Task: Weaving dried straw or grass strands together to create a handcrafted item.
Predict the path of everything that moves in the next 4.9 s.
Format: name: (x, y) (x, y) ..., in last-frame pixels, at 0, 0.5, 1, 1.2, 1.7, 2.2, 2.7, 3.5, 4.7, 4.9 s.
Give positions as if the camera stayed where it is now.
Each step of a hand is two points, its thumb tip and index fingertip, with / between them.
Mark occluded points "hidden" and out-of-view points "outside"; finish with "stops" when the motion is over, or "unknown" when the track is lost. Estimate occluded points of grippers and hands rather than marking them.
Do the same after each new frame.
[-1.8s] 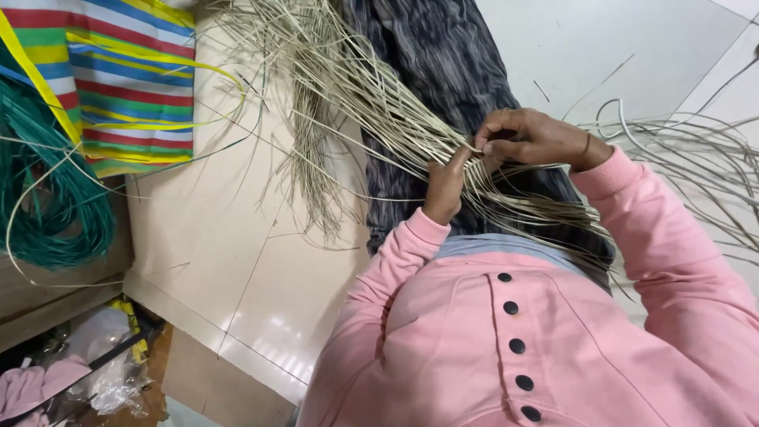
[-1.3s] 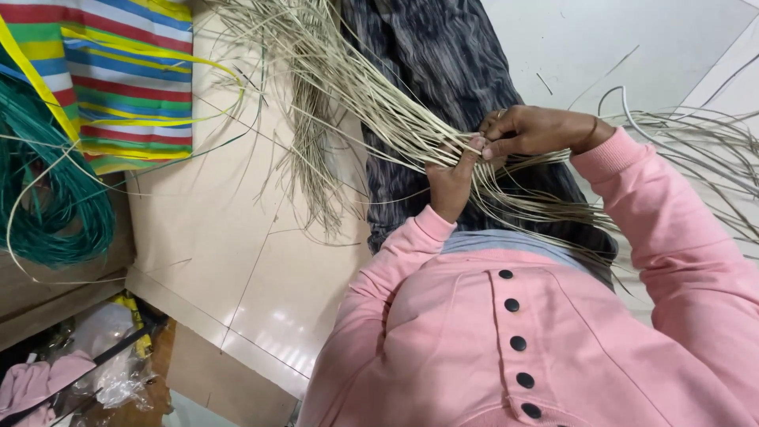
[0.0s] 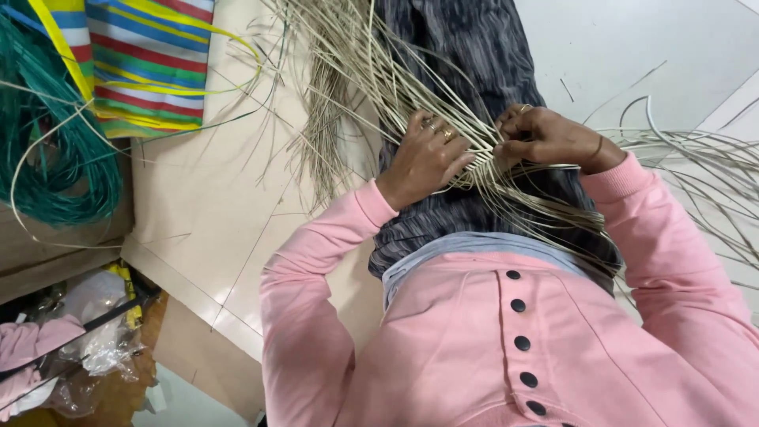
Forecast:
partly woven bundle of dried straw: (480, 167) (480, 174) (486, 175) (489, 172) (492, 173) (494, 169) (490, 154) (509, 164) (493, 147) (504, 153)
left hand: (474, 154)/(464, 147) (462, 164)/(461, 169) (465, 175)/(464, 178) (467, 174)/(470, 176) (468, 175)/(472, 177) (473, 175)/(475, 181) (473, 185)/(473, 188) (481, 167)/(487, 173) (487, 170)/(487, 180) (483, 164)/(489, 172)
right hand: (498, 149)/(513, 159) (497, 161)/(508, 163) (505, 160)/(508, 165) (507, 155)/(511, 162) (513, 167)/(513, 161) (508, 152)/(506, 133) (477, 181)/(473, 170) (504, 202)/(517, 210) (485, 175)/(486, 169) (495, 188)/(501, 182)

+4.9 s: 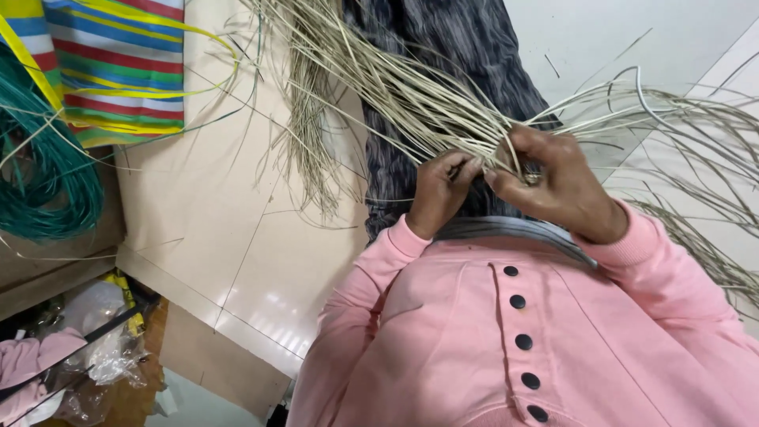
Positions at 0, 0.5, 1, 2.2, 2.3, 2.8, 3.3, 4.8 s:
right hand: (486, 180)/(492, 174) (497, 180)/(506, 188) (496, 183)/(513, 182) (482, 176)/(485, 171) (494, 179)/(501, 172) (491, 168)/(498, 170) (491, 174)/(495, 175) (502, 179)/(500, 170)

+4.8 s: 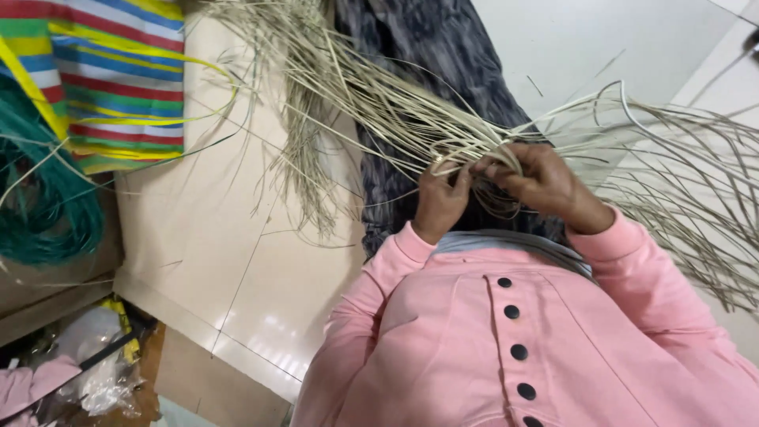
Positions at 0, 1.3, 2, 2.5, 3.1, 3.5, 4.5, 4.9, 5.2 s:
partly woven bundle of dried straw: (491, 146) (490, 152) (467, 144) (467, 145) (487, 156) (492, 149) (479, 151) (492, 154) (487, 144)
right hand: (492, 183)/(489, 175) (491, 182)/(513, 195) (458, 166)/(461, 172) (474, 166)/(488, 164) (495, 187)/(496, 177) (485, 173)/(513, 191) (475, 170)/(483, 162) (501, 180)/(523, 191) (491, 177)/(500, 179)

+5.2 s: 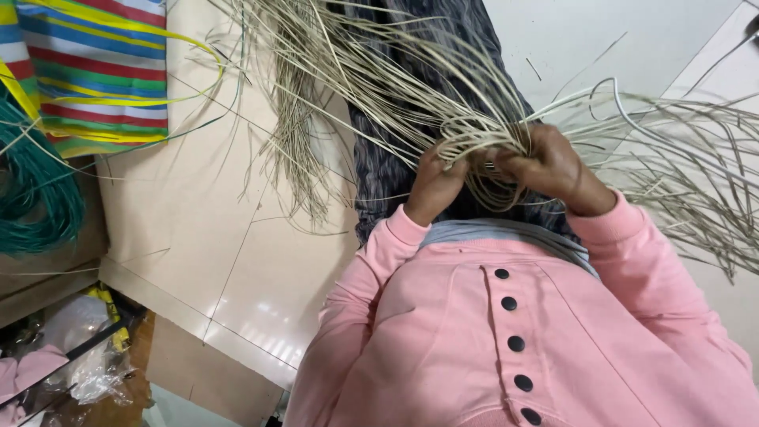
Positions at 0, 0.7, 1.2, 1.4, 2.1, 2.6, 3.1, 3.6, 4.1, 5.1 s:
partly woven bundle of dried straw: (491, 136) (476, 139) (493, 148) (496, 151) (485, 137) (483, 137) (498, 146) (496, 143) (488, 128) (488, 129)
left hand: (471, 150)/(476, 146) (475, 152)/(475, 149) (481, 156)/(480, 150) (481, 154)/(478, 143) (479, 149)/(477, 139) (480, 153)/(477, 152) (480, 159)/(477, 144) (487, 152)/(488, 145) (489, 144)/(488, 150) (494, 146)/(497, 153)
right hand: (494, 171)/(503, 174) (482, 164)/(488, 153) (507, 178)/(521, 184) (504, 184)/(515, 183) (490, 160)/(500, 157) (487, 157)/(492, 149) (507, 180)/(515, 192) (501, 174)/(511, 177) (493, 148)/(501, 144) (493, 140)/(487, 144)

